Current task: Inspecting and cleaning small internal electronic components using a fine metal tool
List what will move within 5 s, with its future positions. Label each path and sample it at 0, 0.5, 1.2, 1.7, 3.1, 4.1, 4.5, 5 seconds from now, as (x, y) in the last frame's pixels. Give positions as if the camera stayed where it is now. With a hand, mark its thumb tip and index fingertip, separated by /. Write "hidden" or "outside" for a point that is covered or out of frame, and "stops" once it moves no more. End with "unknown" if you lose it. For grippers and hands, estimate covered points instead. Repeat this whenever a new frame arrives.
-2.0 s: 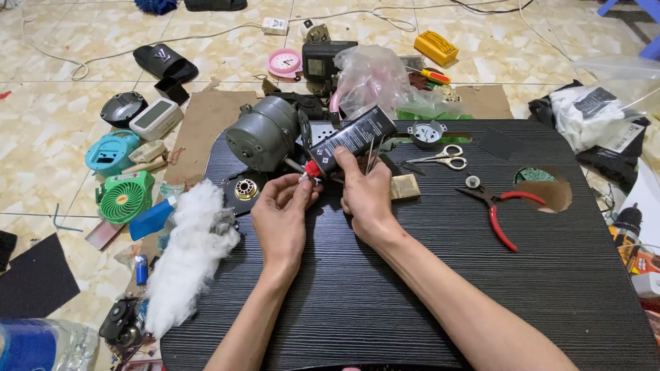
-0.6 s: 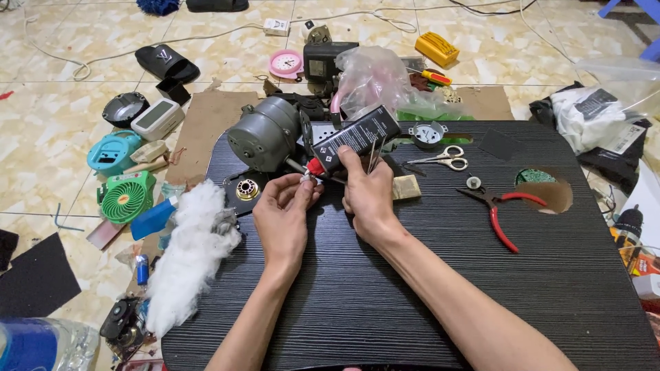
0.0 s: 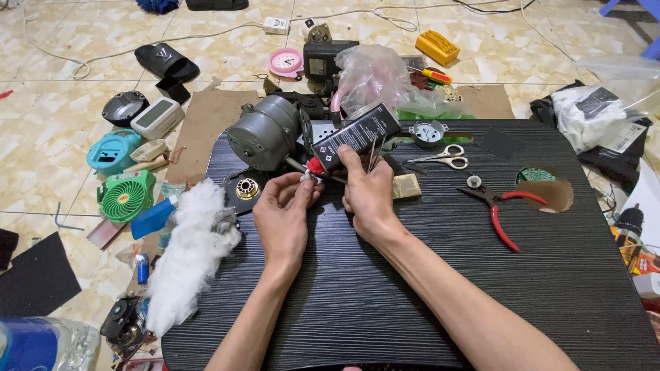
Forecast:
black lighter fluid can with red nozzle: (356, 137) (356, 137) (358, 137) (357, 138) (354, 130) (351, 125) stops
right hand: (340, 145)/(347, 165) (342, 146)/(350, 164) (342, 146)/(348, 165) (342, 148)/(347, 166) (337, 141)/(345, 157) (326, 140)/(348, 152) (327, 142)/(347, 151) (333, 149)/(358, 138)

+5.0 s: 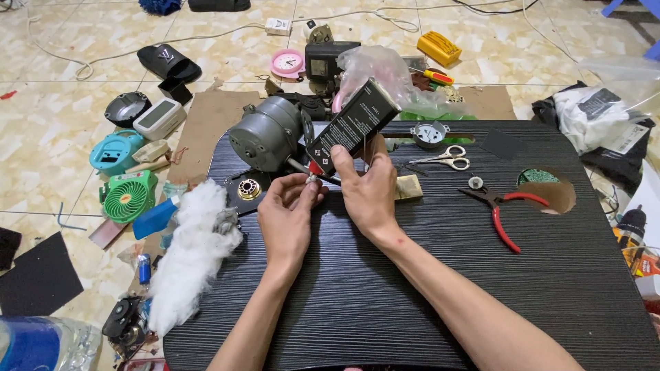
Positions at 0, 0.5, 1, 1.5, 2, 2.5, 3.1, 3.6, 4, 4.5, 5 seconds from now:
black lighter fluid can with red nozzle: (353, 125) (356, 125) (357, 126) (358, 126) (357, 125) (355, 127) (316, 168) (289, 179) (252, 200) (253, 193) (262, 176)
small cotton wad: (311, 179) (312, 179) (312, 179) (312, 179) (314, 180) (313, 180) (284, 189) (233, 179) (209, 168) (217, 150) (230, 143)
metal tweezers: (367, 154) (370, 152) (372, 153) (372, 152) (372, 152) (369, 155) (346, 167) (324, 177) (292, 193) (291, 203) (290, 216)
left hand: (313, 184)/(306, 176) (313, 184)/(306, 176) (314, 184)/(306, 176) (314, 185)/(309, 177) (315, 185)/(310, 178) (315, 185)/(309, 177) (287, 191)/(278, 189) (240, 182)/(228, 182) (214, 172)/(205, 178) (219, 152)/(210, 160) (236, 148)/(228, 152)
right hand: (335, 150)/(360, 139) (329, 134)/(354, 136) (333, 137)/(362, 148) (330, 133)/(348, 143) (330, 128)/(347, 138) (327, 135)/(347, 143) (318, 154)/(305, 179) (288, 170)/(282, 200) (260, 190)/(256, 223) (266, 183)/(270, 209) (259, 193)/(256, 163)

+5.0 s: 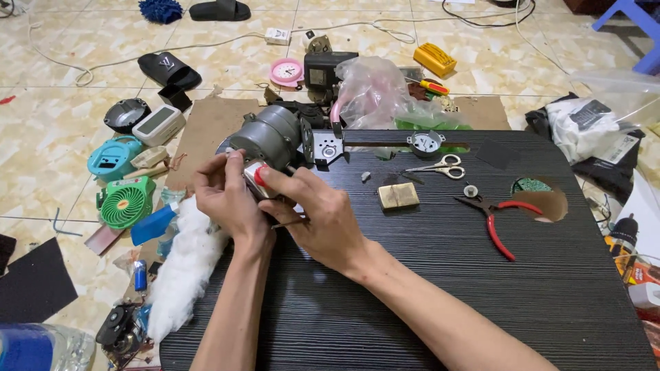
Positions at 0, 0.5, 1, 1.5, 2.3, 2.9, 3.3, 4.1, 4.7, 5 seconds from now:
black lighter fluid can with red nozzle: (262, 183) (217, 169) (210, 138) stops
small cotton wad: (230, 150) hidden hidden hidden (376, 166) (387, 172) (389, 176) (408, 194) (405, 194) (399, 194)
metal tweezers: (289, 223) (309, 231) (315, 236) (331, 214) (408, 187) (415, 182) (409, 183) (422, 198) (417, 199) (413, 200)
left hand: (236, 156)/(228, 159) (172, 134)/(166, 137) (173, 127)/(168, 128) (150, 149)/(138, 155) (377, 172)/(373, 169) (391, 179)/(389, 163) (390, 182)/(387, 169) (402, 216)/(389, 190) (403, 216)/(383, 195) (404, 215)/(397, 196)
right hand: (259, 200)/(256, 170) (284, 215)/(282, 191) (294, 221)/(293, 210) (309, 222)/(310, 201) (411, 196)/(403, 177) (418, 188)/(412, 173) (412, 190)/(408, 177) (432, 199)/(425, 197) (429, 200)/(418, 199) (425, 205)/(420, 200)

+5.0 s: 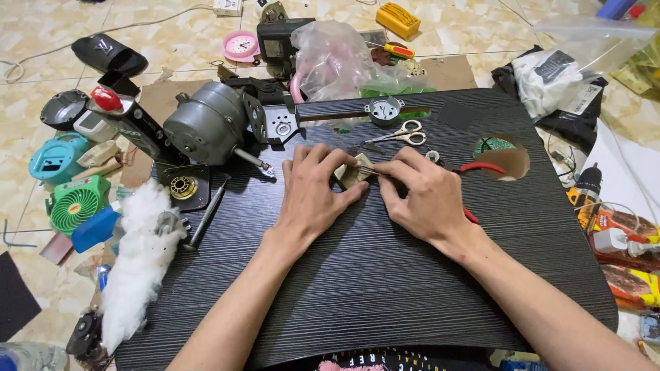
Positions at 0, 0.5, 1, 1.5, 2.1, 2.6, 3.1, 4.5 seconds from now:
left hand: (362, 187)/(353, 169) (361, 189)/(342, 161) (372, 184)/(339, 172) (371, 184)/(339, 172) (371, 186)/(339, 172) (371, 184)/(339, 171) (368, 184)/(341, 167) (366, 202)/(350, 151)
right hand: (382, 175)/(376, 171) (385, 173)/(373, 175) (376, 176)/(363, 176) (384, 173)/(371, 173) (374, 175)/(364, 172) (382, 175)/(367, 176) (386, 187)/(373, 187) (381, 175)/(373, 174)

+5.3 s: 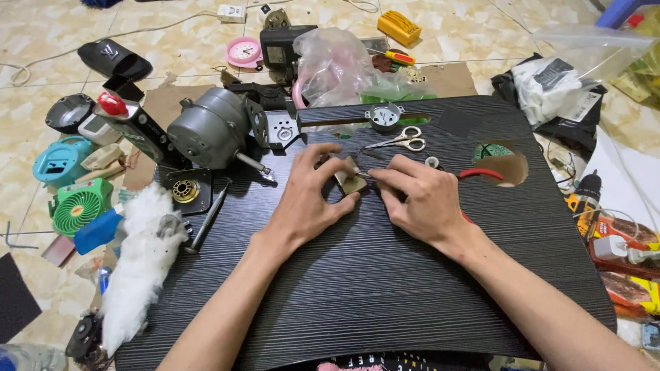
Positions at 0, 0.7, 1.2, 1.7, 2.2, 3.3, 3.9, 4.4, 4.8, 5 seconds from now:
small cotton wad: (357, 170) (353, 170) (358, 185) (353, 167) (348, 175) (353, 167) (348, 164) (349, 171) (340, 185) (341, 183)
metal tweezers: (369, 176) (368, 174) (369, 189) (367, 172) (359, 179) (367, 172) (362, 168) (364, 175) (353, 187) (354, 186)
left hand: (357, 197)/(352, 174) (356, 196)/(344, 158) (361, 196)/(332, 164) (365, 200)/(335, 165) (352, 203)/(331, 147) (346, 206)/(332, 146) (348, 207)/(335, 149) (352, 203)/(338, 158) (351, 205)/(334, 153) (350, 205)/(334, 153)
right hand: (381, 179)/(372, 178) (382, 176)/(373, 173) (382, 191)/(371, 190) (381, 173)/(370, 174) (373, 181)/(361, 183) (382, 175)/(374, 174) (376, 174)/(366, 170) (379, 177)/(369, 176) (372, 186)/(363, 187) (372, 190)/(361, 191)

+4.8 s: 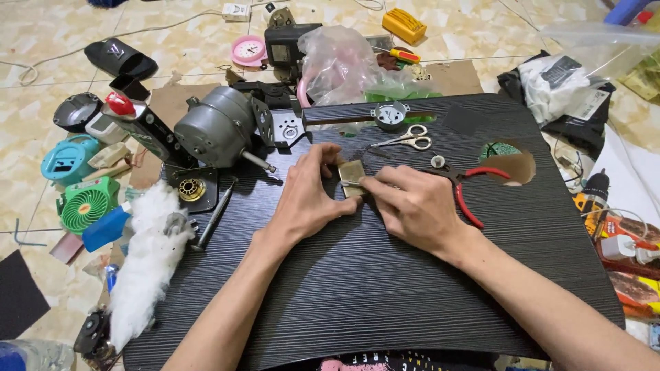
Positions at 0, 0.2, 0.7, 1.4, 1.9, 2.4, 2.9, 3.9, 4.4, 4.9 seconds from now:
small cotton wad: (345, 183) (346, 181) (339, 185) (349, 172) (357, 165) (355, 163) (354, 163) (361, 153) (346, 165) hidden
metal tweezers: (358, 185) (359, 184) (353, 187) (363, 176) (369, 170) (367, 168) (366, 169) (374, 157) (360, 170) (371, 166)
left hand: (356, 204)/(338, 152) (355, 204)/(339, 152) (354, 205)/(341, 149) (360, 202)/(341, 151) (360, 198)/(339, 152) (360, 198)/(338, 152) (359, 197)/(337, 150) (350, 187)/(331, 140) (357, 183)/(336, 142) (356, 183)/(332, 134)
right hand: (378, 184)/(368, 186) (377, 189)/(366, 190) (373, 189)/(360, 190) (381, 179)/(367, 176) (385, 175)/(373, 172) (384, 174)/(371, 171) (378, 179)/(366, 173) (391, 166)/(378, 161) (380, 177)/(364, 171) (386, 174)/(370, 166)

